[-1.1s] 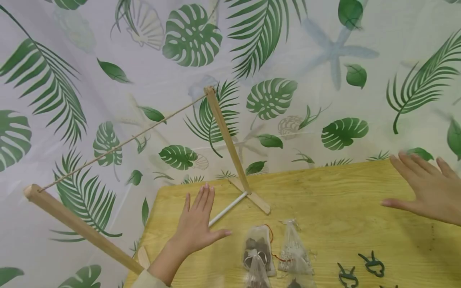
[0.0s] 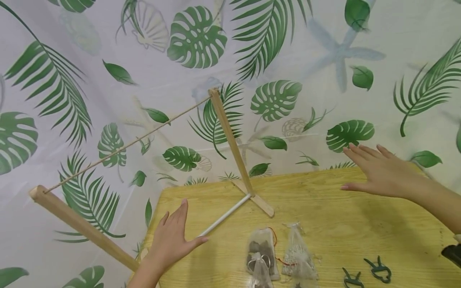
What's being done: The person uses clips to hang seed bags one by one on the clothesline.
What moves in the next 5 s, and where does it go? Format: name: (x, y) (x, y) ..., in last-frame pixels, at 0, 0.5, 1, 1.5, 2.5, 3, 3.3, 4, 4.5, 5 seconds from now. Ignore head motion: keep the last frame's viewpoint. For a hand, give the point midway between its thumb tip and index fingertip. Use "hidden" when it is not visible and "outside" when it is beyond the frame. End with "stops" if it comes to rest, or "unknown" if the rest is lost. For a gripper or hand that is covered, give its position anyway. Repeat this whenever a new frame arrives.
wooden clothesline rack: (210, 230) (210, 230) (210, 230) (210, 230) (210, 230) (207, 228) (207, 228) (210, 227) (220, 221) (229, 219)
left hand: (207, 212) (197, 218) (185, 225) (176, 240) (141, 254) (137, 246) (131, 245) (133, 240) (145, 229) (159, 219)
right hand: (340, 166) (313, 170) (290, 167) (274, 161) (253, 153) (243, 151) (242, 152) (249, 150) (263, 146) (280, 147)

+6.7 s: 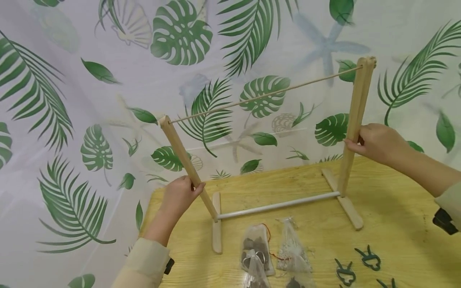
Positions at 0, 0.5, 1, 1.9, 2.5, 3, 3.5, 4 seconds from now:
left hand: (209, 183) (217, 174) (218, 172) (224, 193) (257, 218) (284, 240) (296, 245) (301, 258)
right hand: (349, 144) (360, 141) (356, 140) (360, 165) (364, 202) unknown

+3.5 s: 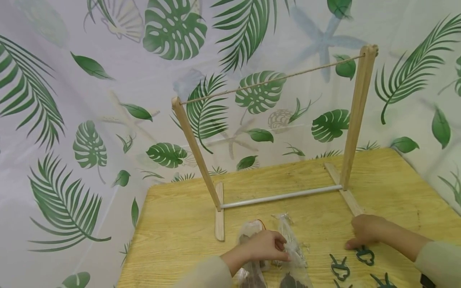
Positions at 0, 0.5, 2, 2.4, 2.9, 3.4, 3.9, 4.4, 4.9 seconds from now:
mesh bag of black seeds: (292, 272) (293, 272) (302, 245) (308, 226) (312, 196) (317, 156) (324, 133) (319, 122) (318, 117)
dark green clip: (364, 254) (364, 254) (343, 208) (342, 188) (348, 155) (359, 108) (360, 70) (351, 50) (343, 53)
left hand: (291, 242) (296, 254) (305, 231) (313, 213) (313, 183) (321, 145) (327, 113) (319, 101) (318, 98)
right hand: (348, 232) (347, 233) (331, 203) (334, 188) (339, 156) (351, 116) (354, 78) (351, 48) (342, 47)

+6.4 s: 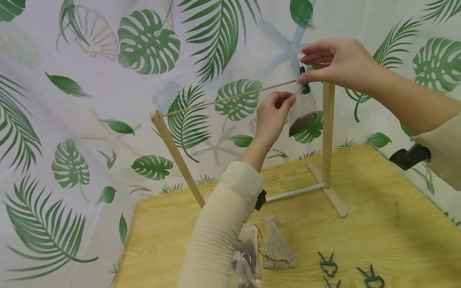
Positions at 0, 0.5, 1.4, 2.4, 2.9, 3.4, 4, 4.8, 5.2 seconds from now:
mesh bag of brown seeds: (244, 276) (244, 276) (244, 276) (244, 276) (243, 278) (243, 279) (243, 280) (246, 273) (247, 254)
dark green clip: (328, 265) (328, 265) (328, 265) (328, 265) (328, 265) (326, 264) (329, 258) (314, 223) (309, 212)
left hand: (295, 102) (290, 135) (271, 195) (245, 239) (243, 249) (245, 259) (244, 261) (247, 256) (247, 242)
right hand: (301, 73) (322, 82) (311, 161) (320, 224) (320, 240) (317, 245) (320, 242) (311, 223) (307, 216)

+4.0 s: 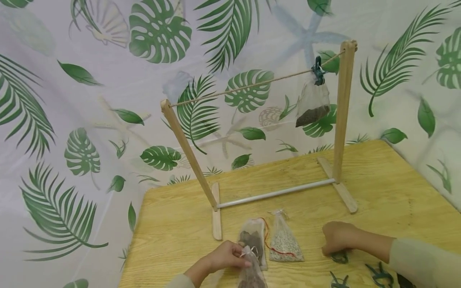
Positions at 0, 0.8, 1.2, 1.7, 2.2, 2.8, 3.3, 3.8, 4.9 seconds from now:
mesh bag of brown seeds: (251, 273) (254, 266) (256, 247) (262, 221) (262, 196) (271, 166) (277, 138) (280, 123) (286, 112)
dark green clip: (339, 255) (324, 219) (320, 208) (316, 192) (314, 177) (307, 158) (307, 127) (299, 84) (283, 80)
left hand: (251, 254) (254, 249) (254, 236) (263, 208) (265, 182) (271, 150) (277, 124) (281, 106) (281, 93)
right hand: (328, 239) (320, 219) (316, 212) (311, 196) (309, 183) (302, 162) (301, 133) (293, 90) (281, 82)

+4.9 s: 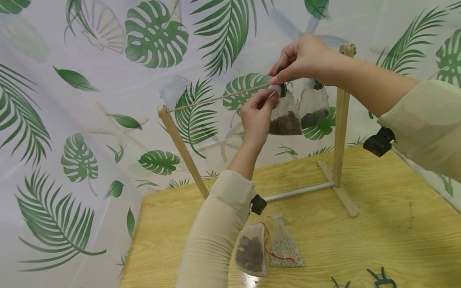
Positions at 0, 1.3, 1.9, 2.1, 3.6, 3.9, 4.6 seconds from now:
left hand: (280, 96) (269, 135) (277, 173) (281, 191) (283, 226) stops
right hand: (280, 86) (297, 119) (321, 170) (332, 182) (363, 255) unknown

